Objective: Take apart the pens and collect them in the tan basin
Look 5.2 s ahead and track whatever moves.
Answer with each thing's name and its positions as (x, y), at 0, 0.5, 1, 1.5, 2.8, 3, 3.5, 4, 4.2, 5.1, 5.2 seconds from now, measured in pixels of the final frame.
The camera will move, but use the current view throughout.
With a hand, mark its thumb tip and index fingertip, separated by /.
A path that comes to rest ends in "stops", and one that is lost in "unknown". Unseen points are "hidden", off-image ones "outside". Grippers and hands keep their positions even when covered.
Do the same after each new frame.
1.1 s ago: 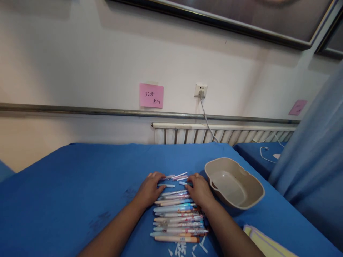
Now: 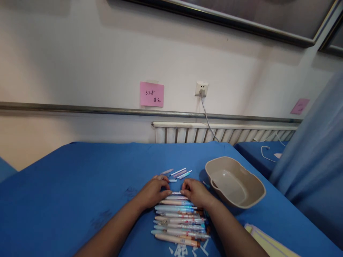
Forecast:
pale blue and white pen: (176, 193) (175, 189) (175, 184) (175, 183) (176, 184) (176, 183) (176, 184) (181, 179) (181, 179) (176, 186) (176, 186)
left hand: (171, 193)/(170, 193) (168, 190)/(169, 190) (171, 185)/(173, 184) (171, 181)/(171, 188) (172, 185)/(175, 176) (170, 182)/(173, 176) (171, 185)/(175, 176) (164, 178)/(167, 176) (165, 179)/(169, 178) (170, 185)/(172, 182) (170, 186)/(173, 181)
right hand: (183, 191)/(183, 192) (179, 193)/(178, 187) (182, 184)/(179, 185) (182, 184)/(180, 185) (182, 185)/(180, 183) (183, 184)/(180, 183) (183, 184)/(180, 182) (189, 180)/(187, 179) (189, 181)/(187, 180) (183, 187)/(181, 186) (182, 186)/(179, 185)

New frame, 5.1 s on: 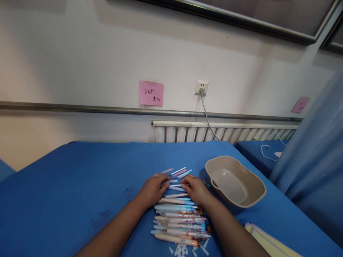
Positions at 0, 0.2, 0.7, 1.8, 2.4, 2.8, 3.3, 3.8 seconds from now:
right hand: (183, 186)/(181, 186) (182, 186)/(179, 184) (189, 180)/(187, 179) (180, 191)/(178, 186) (181, 185)/(177, 184) (181, 186)/(177, 184) (183, 183)/(180, 181) (185, 183)/(182, 181)

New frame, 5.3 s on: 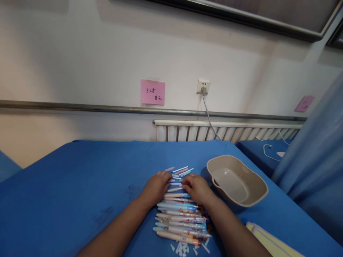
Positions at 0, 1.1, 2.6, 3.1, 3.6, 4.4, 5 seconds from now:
white and lavender pen: (176, 189) (177, 185) (179, 180) (176, 186) (176, 185) (181, 181) hidden
left hand: (169, 185)/(172, 182) (176, 185)/(175, 182) (171, 181)/(173, 178) (167, 188)/(171, 187) (167, 186)/(168, 189) (167, 183)/(171, 182) (173, 191)/(173, 192)
right hand: (184, 186)/(183, 185) (182, 187)/(182, 187) (187, 178)/(187, 179) (183, 185)/(182, 183) (184, 185)/(182, 183) (186, 183)/(184, 180) (181, 196)/(181, 191)

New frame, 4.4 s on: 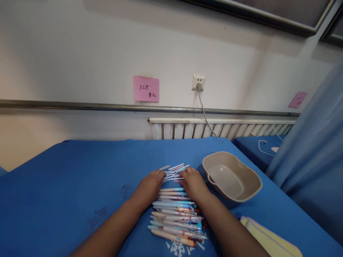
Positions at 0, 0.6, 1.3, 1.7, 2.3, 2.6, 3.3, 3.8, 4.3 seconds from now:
peach and blue pen: (174, 190) (174, 190) (175, 182) (176, 182) (175, 180) (176, 177) (177, 176) (175, 179) (174, 179)
light blue pen: (172, 203) (172, 203) (172, 203) (168, 189) (170, 184) (170, 184) (170, 184) (170, 184) (174, 183)
left hand: (163, 182)/(167, 181) (169, 190)/(168, 191) (170, 183)/(171, 181) (170, 181)/(172, 176) (166, 178)/(169, 178) (162, 175)/(164, 173) (166, 180)/(170, 173) (163, 177)/(164, 180) (168, 184)/(168, 185)
right hand: (182, 182)/(180, 178) (177, 195)/(177, 190) (178, 185)/(175, 185) (176, 184)/(176, 184) (179, 182)/(179, 181) (183, 179)/(182, 177) (182, 177)/(180, 176) (184, 180)/(180, 177) (182, 183)/(179, 181)

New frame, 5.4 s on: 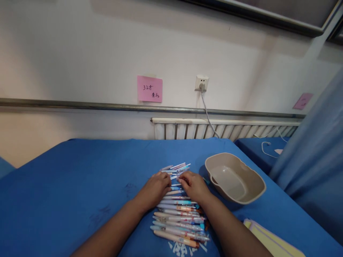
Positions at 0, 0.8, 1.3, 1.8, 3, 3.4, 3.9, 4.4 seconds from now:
light blue pen: (176, 185) (177, 178) (179, 181) (177, 182) (177, 181) (177, 183) (177, 173) (176, 175)
left hand: (171, 187)/(171, 188) (171, 182)/(174, 179) (174, 183)/(173, 185) (173, 184)/(177, 174) (168, 185)/(168, 185) (165, 186)/(167, 183) (168, 177)/(168, 174) (168, 180)/(170, 176)
right hand: (180, 180)/(179, 180) (181, 174)/(181, 180) (179, 183)/(177, 183) (179, 184)/(178, 183) (188, 179)/(186, 178) (186, 185)/(185, 179) (187, 175)/(185, 173) (182, 181)/(183, 176)

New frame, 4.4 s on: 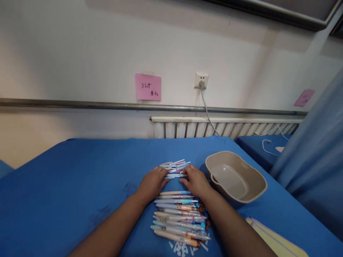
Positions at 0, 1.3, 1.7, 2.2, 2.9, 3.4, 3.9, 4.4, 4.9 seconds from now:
peach and clear pen: (175, 193) (168, 189) (167, 188) (166, 184) (162, 180) (161, 181) (160, 180) (167, 187) (169, 190)
left hand: (168, 180)/(170, 176) (166, 188)/(168, 184) (165, 188)/(167, 180) (160, 182)/(163, 186) (162, 182)/(164, 182) (163, 184)/(163, 186) (163, 183)/(163, 184) (166, 190)/(170, 187) (167, 188)/(167, 194)
right hand: (182, 180)/(183, 175) (179, 188)/(175, 187) (178, 188)/(175, 187) (181, 184)/(177, 182) (180, 187)/(174, 183) (180, 188)/(175, 181) (180, 185)/(176, 176) (183, 187)/(179, 185) (182, 191)/(181, 190)

